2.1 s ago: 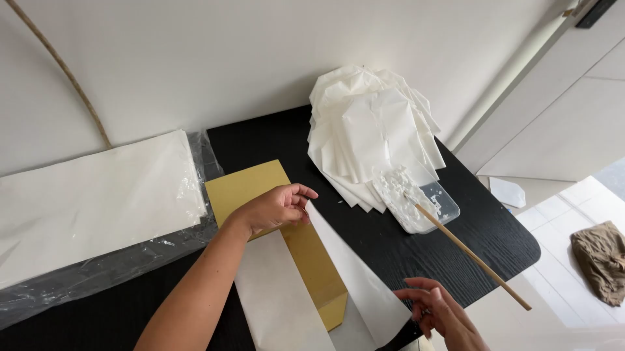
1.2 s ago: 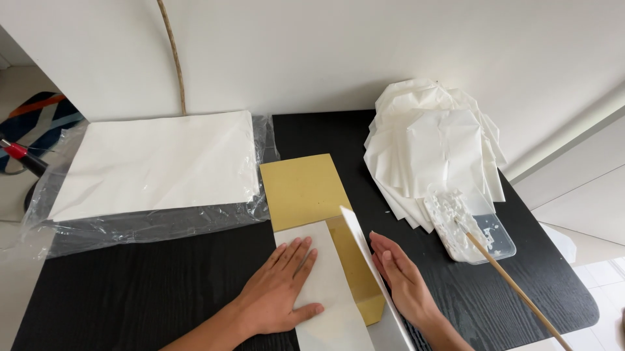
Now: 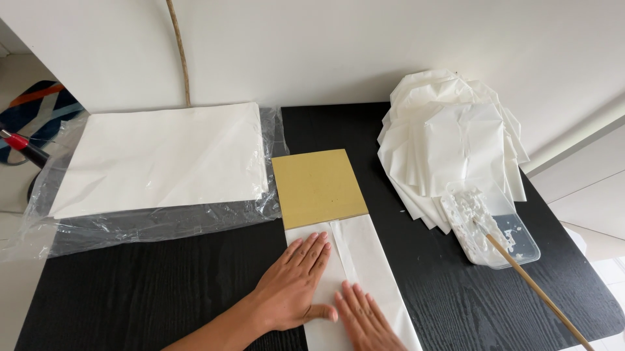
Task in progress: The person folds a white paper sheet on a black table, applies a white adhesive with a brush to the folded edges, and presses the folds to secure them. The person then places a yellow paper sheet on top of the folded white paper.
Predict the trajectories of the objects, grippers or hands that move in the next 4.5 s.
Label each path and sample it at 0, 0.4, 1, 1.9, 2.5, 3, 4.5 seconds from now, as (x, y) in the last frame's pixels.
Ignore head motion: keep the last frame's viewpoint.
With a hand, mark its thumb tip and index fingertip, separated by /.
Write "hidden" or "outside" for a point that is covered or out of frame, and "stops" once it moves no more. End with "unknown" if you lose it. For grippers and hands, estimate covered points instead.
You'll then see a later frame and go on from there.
white paper sheet folded into a bag: (347, 283) (348, 292) (341, 301) (339, 297) (347, 262) (351, 262) (347, 264)
yellow cardboard template: (318, 187) (318, 187) (323, 193) (325, 190) (343, 168) (348, 167) (338, 165)
left hand: (339, 315)/(329, 244) (341, 270)/(343, 231) (375, 262)/(361, 218) (373, 253)/(362, 213) (382, 234)/(376, 196) (387, 234)/(379, 192) (337, 283)/(326, 228)
right hand: outside/(338, 293) outside/(325, 325) outside/(347, 305) (328, 334)/(354, 283) (326, 324)/(348, 274) (347, 336)/(340, 314) (344, 240)/(344, 205)

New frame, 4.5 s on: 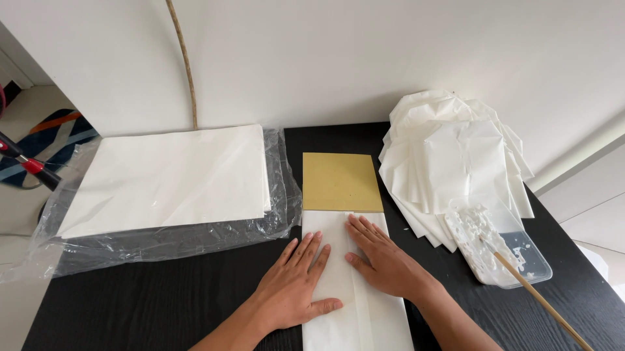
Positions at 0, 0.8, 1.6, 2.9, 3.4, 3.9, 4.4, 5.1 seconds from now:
white paper sheet folded into a bag: (352, 281) (353, 276) (350, 281) (351, 271) (349, 264) (347, 258) (344, 253) (349, 251)
yellow cardboard template: (341, 181) (344, 182) (345, 188) (347, 181) (344, 176) (340, 172) (344, 168) (343, 167)
left hand: (342, 302)/(330, 244) (341, 331)/(342, 257) outside/(340, 256) (353, 337)/(340, 308) (326, 290)/(337, 267) (337, 270)/(339, 272) (326, 257)/(333, 245) (342, 279)/(341, 261)
right hand: (348, 256)/(347, 221) (352, 260)/(364, 220) outside/(379, 296) (392, 335)/(378, 290) (389, 300)/(374, 261) (363, 286)/(358, 258) (370, 274)/(361, 265) (380, 291)/(369, 265)

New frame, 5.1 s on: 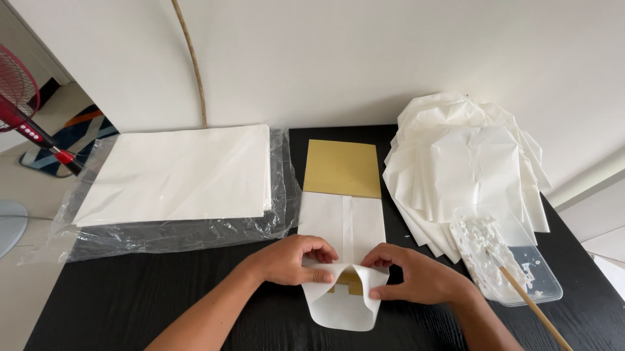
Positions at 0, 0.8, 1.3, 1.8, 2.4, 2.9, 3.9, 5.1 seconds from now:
yellow cardboard template: (342, 169) (342, 167) (344, 162) (355, 164) (350, 167) (357, 172) (353, 171) (353, 167)
left hand: (333, 282)/(335, 264) (326, 256)/(329, 254) (338, 230)/(329, 225) (345, 222)/(342, 233) (348, 228)/(345, 240) (346, 236)/(347, 226) (351, 319)/(347, 252) (367, 309)/(355, 255)
right hand: (372, 297)/(363, 269) (365, 263)/(365, 265) (362, 242)/(364, 237) (359, 239)/(376, 256) (359, 234)/(376, 254) (361, 235)/(370, 233) (359, 236)/(376, 242) (364, 253)/(384, 257)

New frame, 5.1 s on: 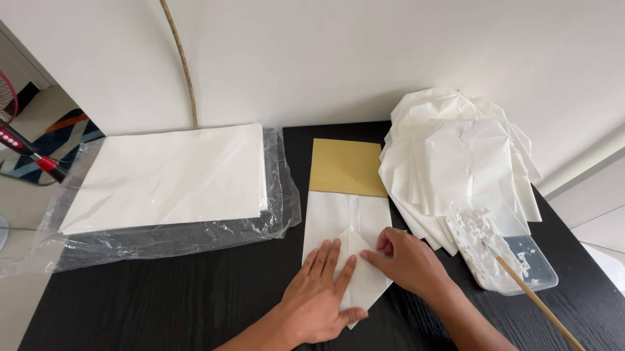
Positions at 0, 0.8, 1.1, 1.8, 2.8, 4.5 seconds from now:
left hand: (367, 309)/(353, 255) (335, 250)/(333, 244) (337, 251)/(337, 248) (328, 261)/(332, 261) (336, 278)/(339, 252) (332, 253)/(332, 244)
right hand: (362, 253)/(383, 256) (355, 256)/(367, 255) (352, 256)/(366, 260) (357, 267)/(358, 265) (343, 281)/(361, 268) unknown

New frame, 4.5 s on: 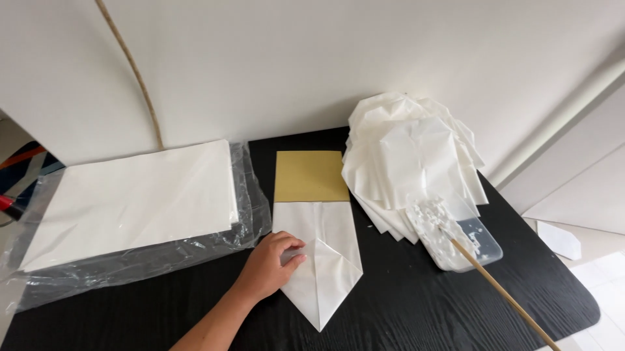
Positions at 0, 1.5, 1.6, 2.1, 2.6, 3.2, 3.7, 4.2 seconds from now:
long wooden glue brush: (503, 292) (458, 210) (432, 199) (403, 236) (389, 239) (389, 243) (394, 240) (398, 239)
left hand: (304, 256)/(304, 248) (301, 265)/(304, 248) (301, 269)/(305, 245) (304, 275)/(306, 243) stops

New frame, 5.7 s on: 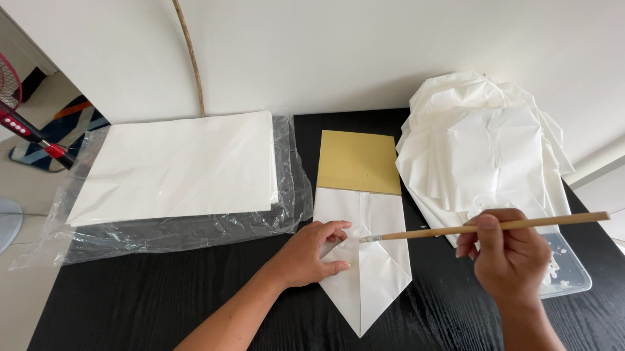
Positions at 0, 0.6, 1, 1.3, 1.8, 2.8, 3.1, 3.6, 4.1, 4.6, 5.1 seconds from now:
long wooden glue brush: (480, 228) (475, 223) (479, 222) (483, 223) (491, 222) (482, 230) (487, 234) (493, 237) (495, 236) (483, 235) (474, 234)
left hand: (346, 268)/(351, 227) (347, 268)/(350, 226) (347, 268)/(350, 226) (346, 268)/(350, 226) (345, 264)/(364, 260) (345, 265)/(362, 258) (345, 265)/(361, 257) (345, 265)/(361, 257) (345, 265)/(361, 257) (345, 265)/(362, 262) (345, 265)/(362, 263)
right hand: (489, 214)/(475, 228) (480, 210)/(468, 225) (488, 208)/(475, 223) (489, 210)/(476, 223) (498, 208)/(484, 223) (483, 218)/(471, 231) (488, 220)/(474, 238) (491, 222)/(478, 238) (493, 221)/(480, 238) (485, 222)/(472, 236) (476, 224)/(462, 233)

